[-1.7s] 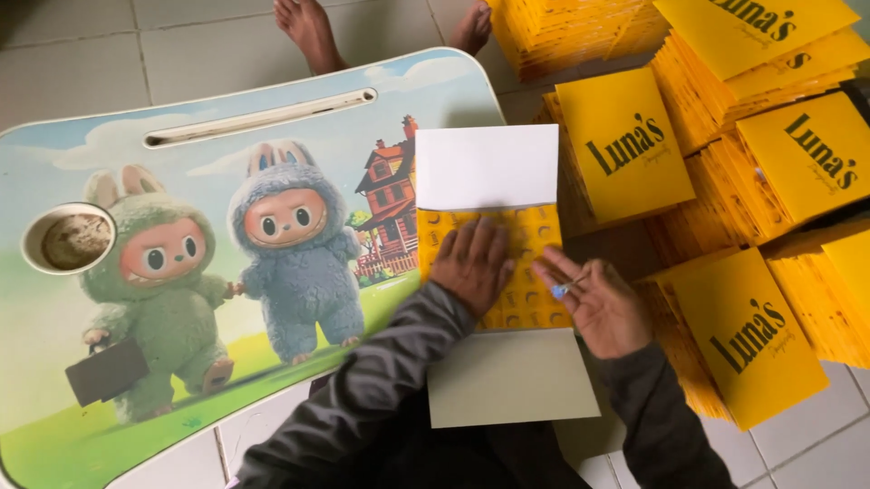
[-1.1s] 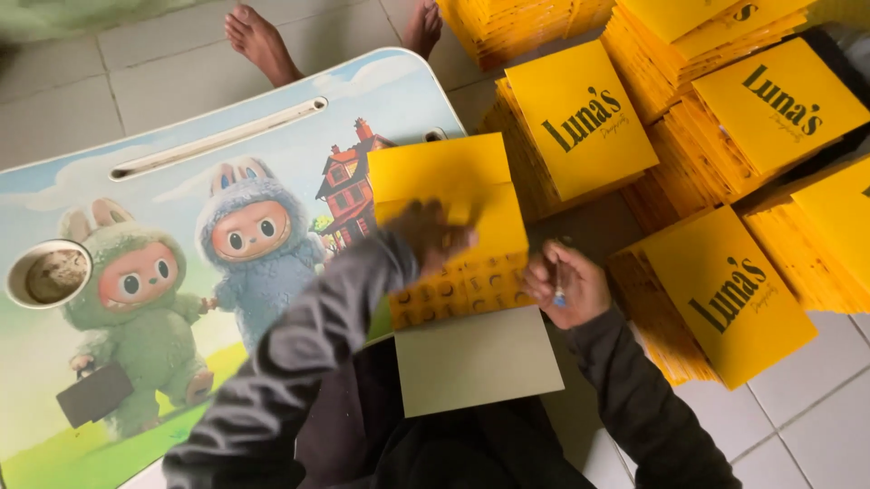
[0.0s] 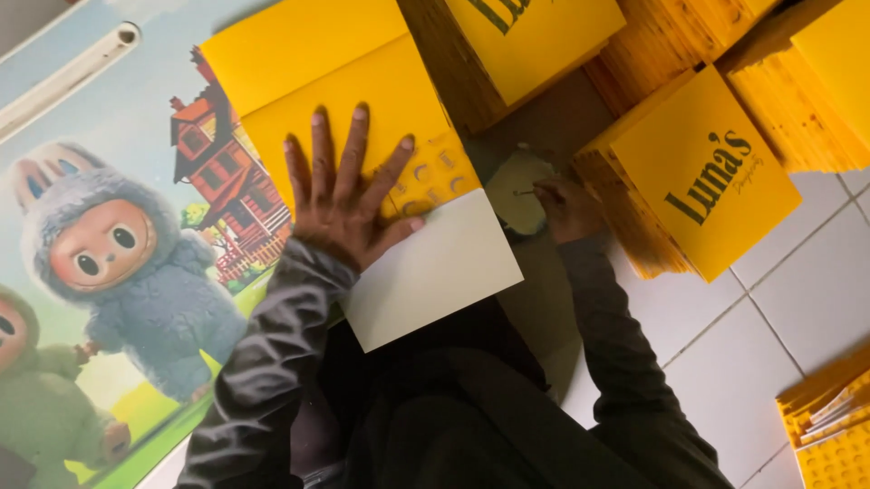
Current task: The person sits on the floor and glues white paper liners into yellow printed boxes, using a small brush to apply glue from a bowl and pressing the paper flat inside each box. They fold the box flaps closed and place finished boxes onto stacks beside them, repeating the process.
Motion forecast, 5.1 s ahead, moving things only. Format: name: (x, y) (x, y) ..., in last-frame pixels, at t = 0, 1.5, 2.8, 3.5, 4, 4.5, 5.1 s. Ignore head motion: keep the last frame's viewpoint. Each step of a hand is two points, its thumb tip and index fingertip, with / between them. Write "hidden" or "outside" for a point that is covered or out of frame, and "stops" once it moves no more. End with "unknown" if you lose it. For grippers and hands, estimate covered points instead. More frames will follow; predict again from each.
yellow Luna's box: (360, 156) (354, 168) (349, 159) (325, 137) (315, 142) stops
small glue brush: (530, 192) (512, 230) (534, 267) (466, 256) (414, 296) (402, 301) (388, 308)
left hand: (428, 216)/(415, 141) (426, 240)/(403, 148) (417, 222)/(387, 127) (406, 189)/(358, 102) (403, 189)/(353, 102) (397, 194)/(358, 102) (395, 196)/(357, 105)
right hand: (539, 194)/(540, 187) (546, 217)/(544, 219) (577, 258)/(569, 258) (493, 277)/(484, 270) (442, 314)/(430, 311) (435, 319)/(420, 317) (416, 332)/(402, 329)

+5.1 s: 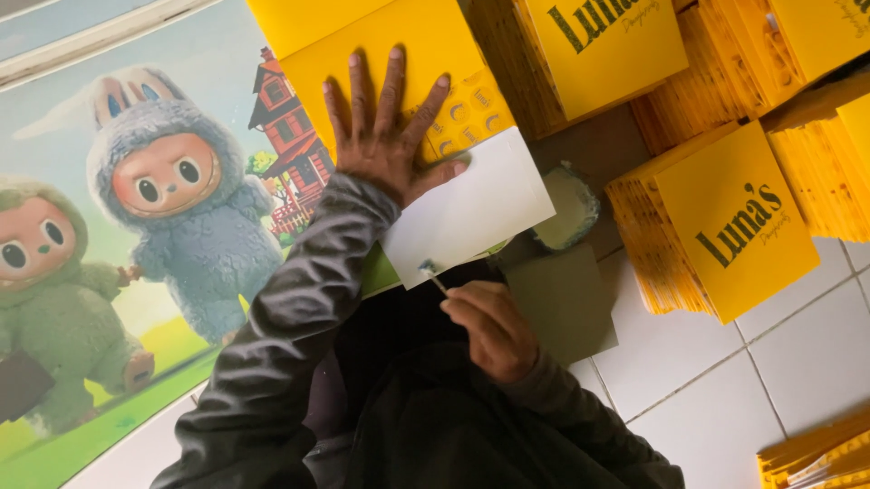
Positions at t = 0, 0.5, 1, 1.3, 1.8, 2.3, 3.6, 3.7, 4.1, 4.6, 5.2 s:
yellow Luna's box: (394, 109) (394, 116) (395, 116) (386, 116) (388, 107) (387, 94) (394, 112) (398, 110) (403, 114) (400, 110) (399, 146)
small glue brush: (436, 280) (419, 297) (409, 301) (549, 224) (589, 139) (566, 220) (391, 240) (368, 223) (419, 278) (429, 280) (528, 348)
left hand: (466, 173)/(443, 80) (462, 175)/(440, 86) (462, 176)/(440, 85) (466, 179)/(441, 85) (460, 177)/(435, 78) (468, 157)/(428, 68) (442, 190)/(427, 80) (441, 185)/(430, 80) (444, 190)/(431, 79) (442, 172)/(433, 81) (431, 127)/(423, 105)
right hand: (457, 309)/(449, 301) (442, 324)/(430, 319) (433, 324)/(424, 320) (582, 242)/(572, 234) (629, 157)/(627, 148) (572, 222)/(572, 216) (402, 236)/(401, 233) (381, 222)/(384, 217) (430, 275)/(425, 271) (455, 276)/(447, 273) (564, 322)/(541, 310)

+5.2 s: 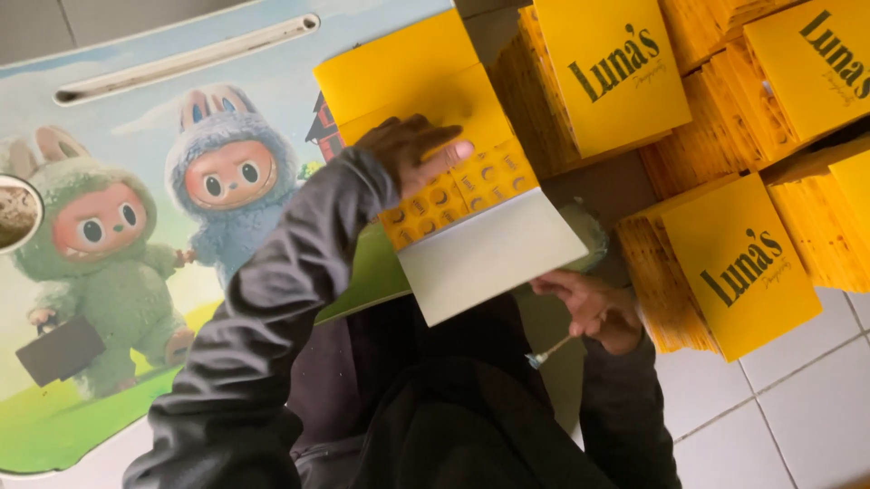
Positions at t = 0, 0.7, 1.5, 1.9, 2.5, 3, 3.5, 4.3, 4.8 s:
yellow Luna's box: (442, 163) (430, 132) (435, 135) (423, 136) (423, 131) (431, 124) (432, 130) (422, 137) (430, 147)
small glue brush: (551, 350) (614, 235) hidden hidden hidden hidden hidden hidden hidden
small white wiping wad: hidden hidden hidden (517, 191) (441, 167) (374, 194) (360, 154) (496, 125) (502, 149)
left hand: (472, 146)/(462, 134) (446, 180)/(478, 159) (497, 236)/(506, 197) (500, 233)/(513, 194) (502, 242)/(513, 211) (497, 241)/(494, 214) (497, 247)/(500, 205) (513, 255)/(519, 194) (494, 266)/(520, 202)
right hand: (584, 326)/(563, 316) (643, 259)/(647, 252) (500, 257)/(512, 241) (518, 194)/(511, 182) (428, 160)/(432, 167) (371, 201)/(376, 205) (355, 146)/(368, 152) (500, 117)/(498, 122) (499, 139)/(495, 139)

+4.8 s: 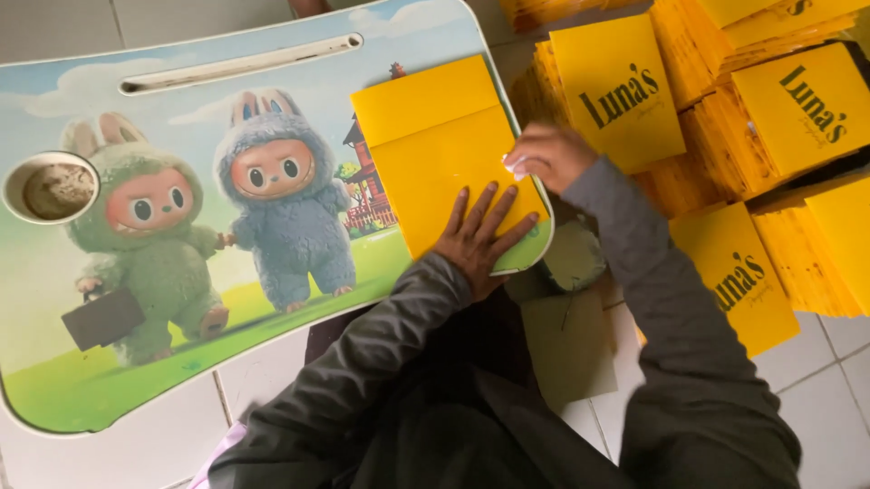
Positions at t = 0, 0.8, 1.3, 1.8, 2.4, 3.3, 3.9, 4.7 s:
yellow Luna's box: (449, 160) (463, 156) (435, 39) (569, 102) (601, 110) (600, 100) (599, 99) (609, 116)
small white wiping wad: (517, 166) (552, 271) hidden hidden hidden (561, 239) stops
left hand: (505, 278)/(535, 216) (505, 240)/(515, 184) (400, 101)/(416, 58) (446, 56)/(467, 63) (563, 70)/(522, 78) (563, 78)/(535, 69) (548, 4)/(518, 11) (561, 52)/(562, 56)
right hand: (516, 156)/(512, 156) (571, 263)/(566, 258) (527, 309)/(520, 294) (653, 216)/(647, 169) (616, 150)/(648, 159) (635, 135)/(648, 160) (695, 183)/(683, 174) (643, 173)/(617, 157)

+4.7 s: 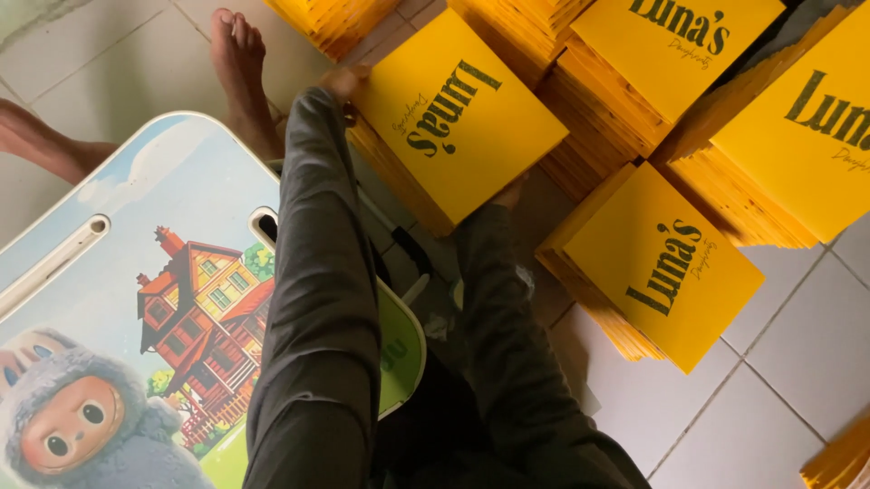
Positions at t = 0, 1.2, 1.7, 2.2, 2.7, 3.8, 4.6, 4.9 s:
yellow Luna's box: (455, 115) (469, 127) stops
yellow Luna's box: (663, 268) (780, 319) (225, 411) (262, 432) (304, 427) (315, 366) (322, 441) (281, 434)
grey-white paper liner: (493, 365) (493, 365) hidden hidden hidden (545, 365) (390, 311) (386, 290)
left hand: (365, 76)/(374, 74) (604, 285)/(587, 237) (125, 447)/(98, 410) (181, 419)/(188, 372) (152, 383)/(151, 358) (179, 402)/(168, 385) (231, 469)/(221, 433) (270, 472)/(229, 428)
right hand: (523, 155)/(491, 145) (766, 426)/(851, 442) (369, 466)/(323, 429) outside (406, 458)/(430, 413) (575, 417)/(602, 373) (406, 326)/(381, 293) (349, 285)/(324, 263)

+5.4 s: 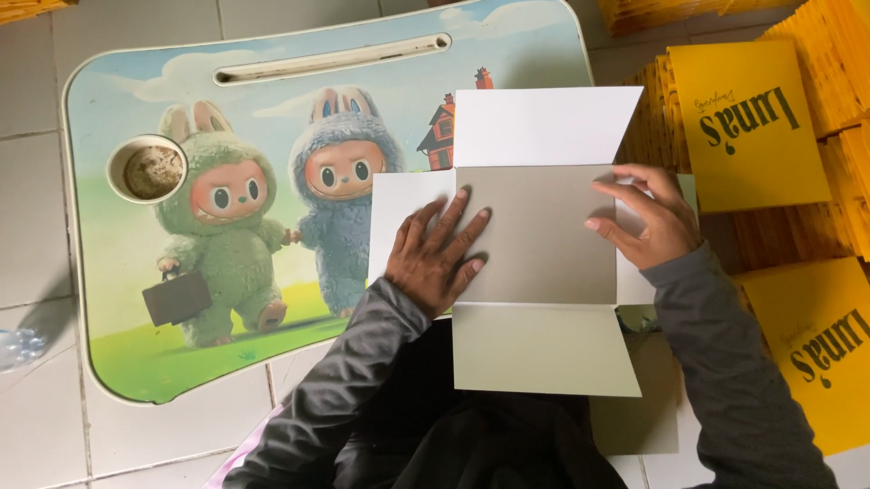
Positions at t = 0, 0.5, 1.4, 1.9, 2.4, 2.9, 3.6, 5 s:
yellow Luna's box: (536, 236) (536, 235) (544, 230) (550, 222) (566, 219) (562, 222) (557, 223) (531, 237)
small glue brush: hidden hidden hidden hidden (692, 333) hidden hidden (665, 177)
grey-white paper liner: (536, 235) (536, 233) (540, 230) (553, 217) (568, 218) (563, 220) (559, 221) (533, 231)
left hand: (484, 259)/(489, 213) (484, 257)/(489, 212) (497, 259)/(497, 209) (542, 249)/(536, 229) (588, 252)/(602, 211) (601, 266)/(616, 215) (600, 267)/(616, 216) (591, 269)/(631, 230)
right hand: (591, 222)/(595, 186) (592, 227)/(598, 182) (607, 241)/(603, 191) (692, 329)/(706, 326) (678, 342)/(671, 341) (686, 295)/(689, 284) (678, 302)/(677, 301) (684, 187)/(688, 174)

